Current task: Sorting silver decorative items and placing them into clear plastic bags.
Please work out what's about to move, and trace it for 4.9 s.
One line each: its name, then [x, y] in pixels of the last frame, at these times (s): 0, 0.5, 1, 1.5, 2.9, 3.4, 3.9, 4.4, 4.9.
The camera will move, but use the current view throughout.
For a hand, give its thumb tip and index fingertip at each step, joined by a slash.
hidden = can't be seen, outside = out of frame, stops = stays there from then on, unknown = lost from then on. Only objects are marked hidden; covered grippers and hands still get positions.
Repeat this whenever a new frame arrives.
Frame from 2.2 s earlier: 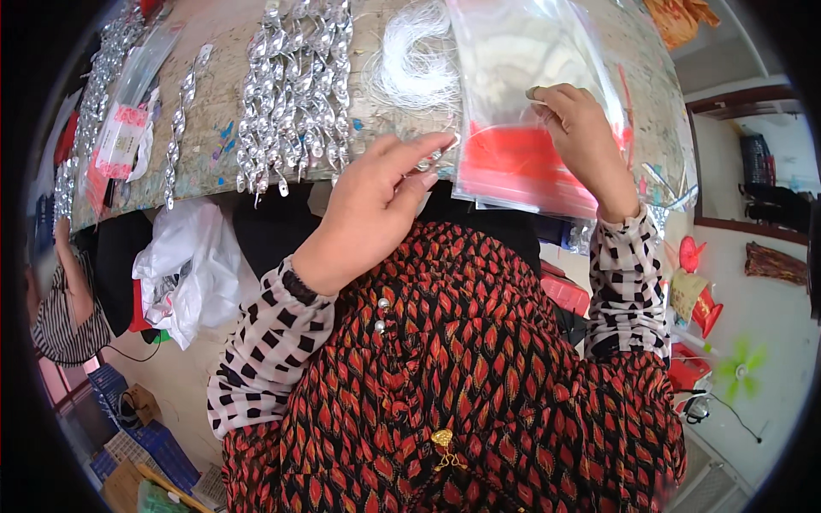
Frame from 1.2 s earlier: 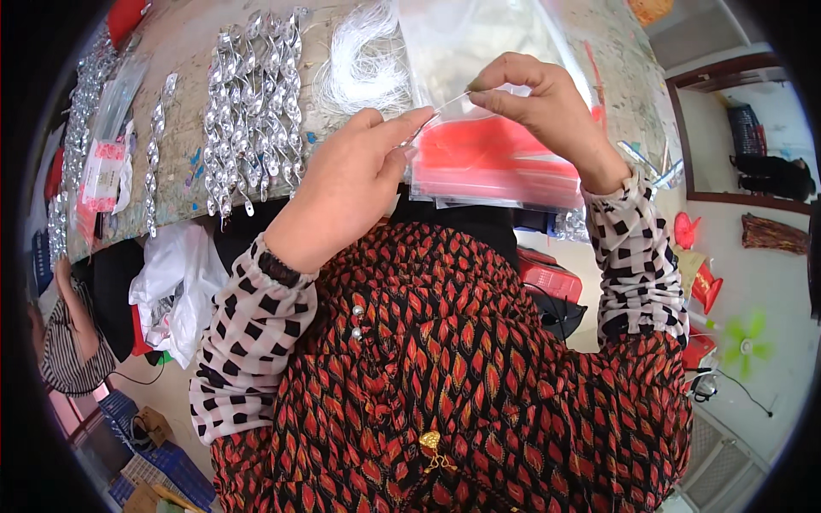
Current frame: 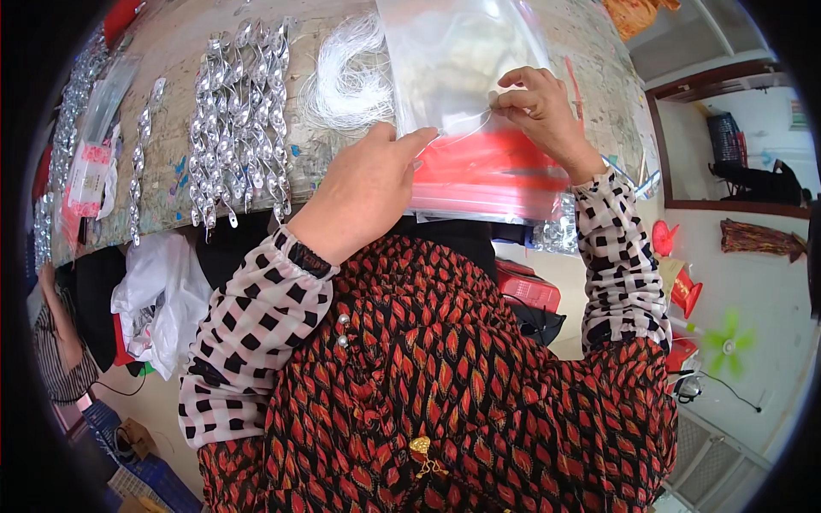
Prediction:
thin white string: [467, 130] [465, 122] [321, 228] [298, 215] [307, 230] [294, 214] [324, 254] [305, 217] [320, 214]
left hand: [407, 163]/[427, 134] [404, 163]/[423, 135] [279, 302]/[293, 276] [275, 228]/[315, 228] [288, 214]/[296, 211] [291, 230]/[301, 222] [319, 251]/[324, 253] [294, 240]/[299, 238] [309, 285]/[317, 269]
right hand: [508, 108]/[500, 101] [509, 106]/[500, 98] [369, 162]/[371, 162] [323, 195]/[308, 192] [333, 239]/[319, 246] [344, 251]/[319, 237] [334, 234]/[314, 214] [316, 203]/[304, 159] [353, 118]/[347, 73]

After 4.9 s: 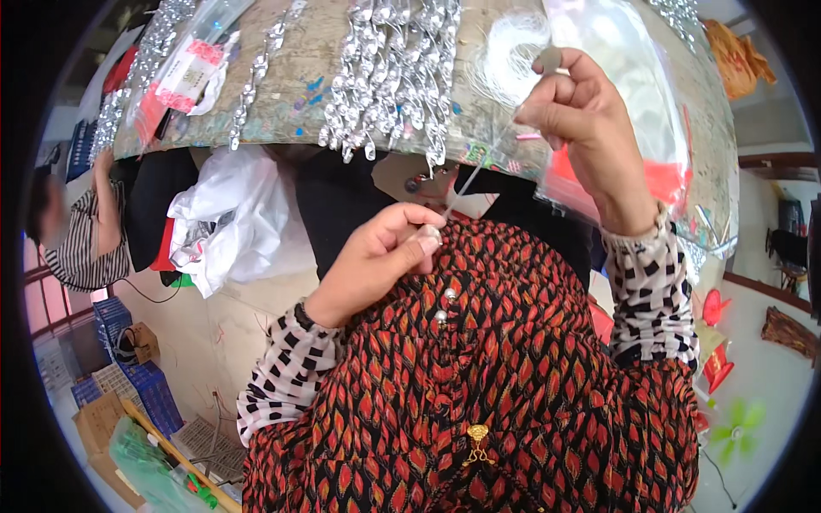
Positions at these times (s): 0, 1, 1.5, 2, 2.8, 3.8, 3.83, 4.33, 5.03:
silver spiral ornament: [427, 235] [273, 46] [255, 72] stops
silver spiral ornament: hidden hidden [463, 58] [466, 57] [460, 59] [446, 140] [447, 140] [448, 131] [477, 118]
thin white string: hidden hidden hidden hidden hidden hidden hidden [540, 124] [521, 124]
left hand: [432, 240]/[441, 229] [268, 63]/[261, 50] [407, 114]/[363, 131] [389, 107]/[361, 121] [355, 104]/[328, 121] [438, 157]/[447, 167] [439, 155]/[447, 164] [467, 157]/[469, 151] [507, 136]/[506, 137]
right hand: [533, 103]/[534, 63] [516, 174]/[508, 172] [459, 66]/[479, 69] [468, 60]/[477, 72] [461, 54]/[472, 60] [561, 117]/[559, 104] [557, 119]/[554, 106] [551, 124]/[552, 119] [527, 110]/[524, 110]

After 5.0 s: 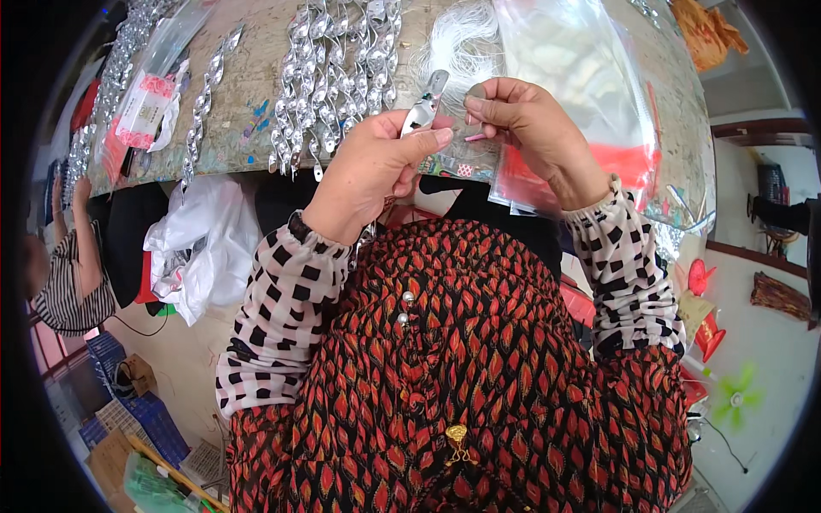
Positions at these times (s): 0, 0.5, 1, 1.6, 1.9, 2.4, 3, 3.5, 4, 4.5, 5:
silver spiral ornament: [416, 121] [410, 122] [377, 132] [378, 133] [370, 127] [373, 114] [387, 117] [391, 122] [385, 133] [383, 128] [479, 184]
thin white string: [464, 118] [453, 119] [419, 159] [419, 122] [415, 113] [391, 90] [408, 93] [415, 102] [418, 104] [429, 87] [519, 164]
left hand: [448, 135]/[448, 135] [442, 138]/[435, 145] [406, 153]/[405, 157] [370, 151]/[395, 151] [365, 162]/[382, 141] [367, 152]/[375, 119] [387, 142]/[394, 98] [388, 143]/[401, 105] [387, 151]/[400, 115] [384, 146]/[396, 115] [489, 189]/[502, 163]
right hand: [469, 103]/[466, 104] [471, 94]/[470, 93] [434, 158]/[425, 145] [432, 131]/[434, 122] [430, 126]/[433, 116] [414, 108]/[414, 101] [417, 102]/[432, 65] [418, 114]/[424, 64] [433, 81]/[432, 91] [460, 52]/[463, 55] [531, 128]/[535, 131]

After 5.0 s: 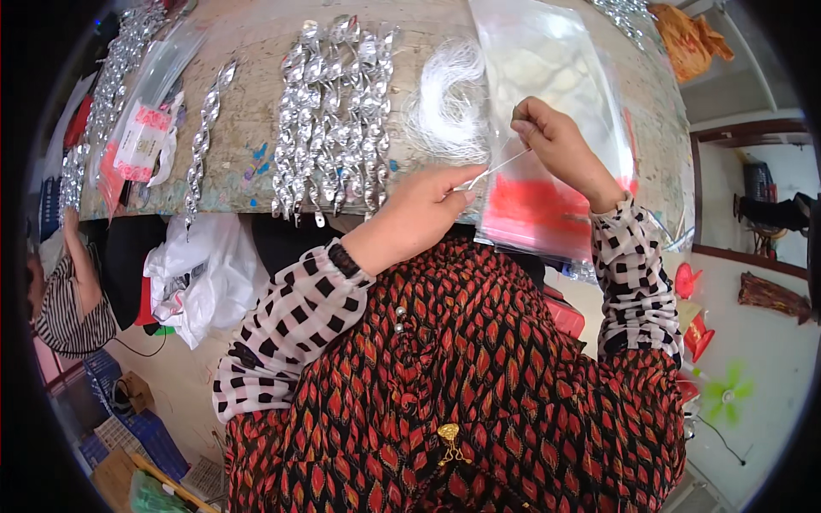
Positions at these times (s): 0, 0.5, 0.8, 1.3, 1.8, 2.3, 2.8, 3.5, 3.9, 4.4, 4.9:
silver spiral ornament: [462, 187] [477, 191] [480, 192] [482, 193] [479, 195] [456, 180] [358, 286] hidden hidden hidden hidden
thin white string: [503, 164] [517, 165] [526, 163] [526, 163] [525, 163] [523, 150] [384, 226] [378, 147] [363, 163] [353, 161] [316, 168]
left hand: [471, 193]/[485, 165] [478, 202]/[489, 182] [483, 201]/[493, 182] [484, 203]/[495, 182] [482, 205]/[492, 185] [459, 195]/[469, 173] [351, 290]/[369, 276] [353, 177]/[363, 171] [348, 174]/[357, 172] [313, 172]/[320, 167] [316, 184]/[323, 181]
right hand: [515, 125]/[519, 127] [542, 140]/[541, 136] [557, 142]/[556, 137] [548, 151]/[550, 146] [552, 155]/[551, 146] [542, 139]/[535, 140] [405, 169]/[409, 177] [381, 137]/[370, 141] [392, 164]/[367, 149] [371, 169]/[345, 177] [361, 206]/[341, 195]

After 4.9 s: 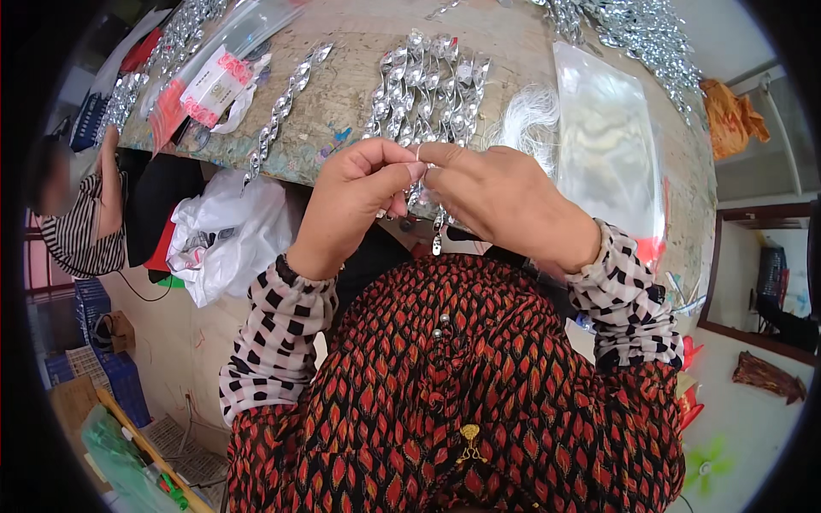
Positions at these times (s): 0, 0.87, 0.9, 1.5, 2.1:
silver spiral ornament: hidden [413, 196] [413, 196] [379, 263] [310, 47]
thin white string: [418, 154] [426, 169] [426, 169] [483, 98] hidden
left hand: [414, 167]/[417, 168] [416, 171]/[419, 172] [413, 170]/[416, 171] [419, 220]/[424, 226] [311, 54]/[305, 44]
right hand: [447, 197]/[436, 181] [425, 182]/[425, 144] [425, 178]/[426, 140] [539, 31]/[558, 15] [384, 250]/[375, 241]

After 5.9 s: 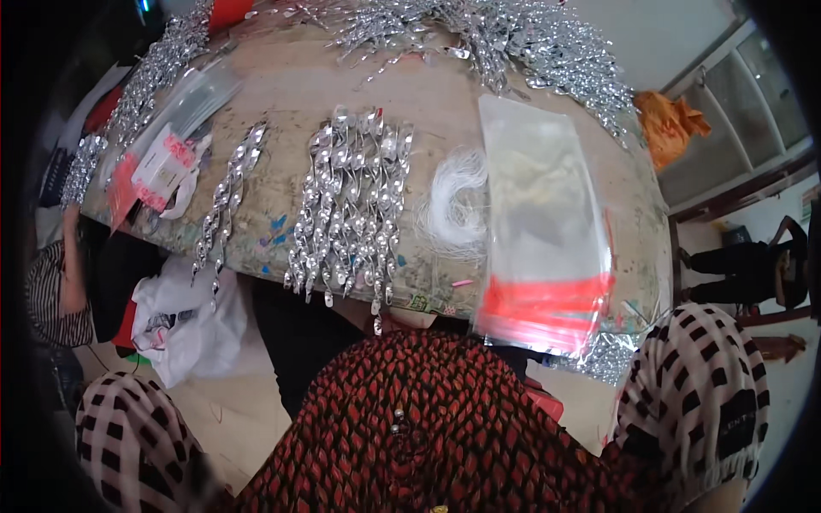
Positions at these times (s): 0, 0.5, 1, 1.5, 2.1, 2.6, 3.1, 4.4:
silver spiral ornament: [402, 192] [402, 192] [402, 192] [401, 186] [414, 185] [360, 212] [371, 272] [369, 237]
right hand: [675, 148]/[618, 118] [615, 184]/[555, 171] [506, 197]/[489, 168] [391, 188]/[407, 204] [419, 176]/[425, 191] [361, 295]/[359, 286] [468, 301]/[462, 294] [434, 225]/[442, 213]

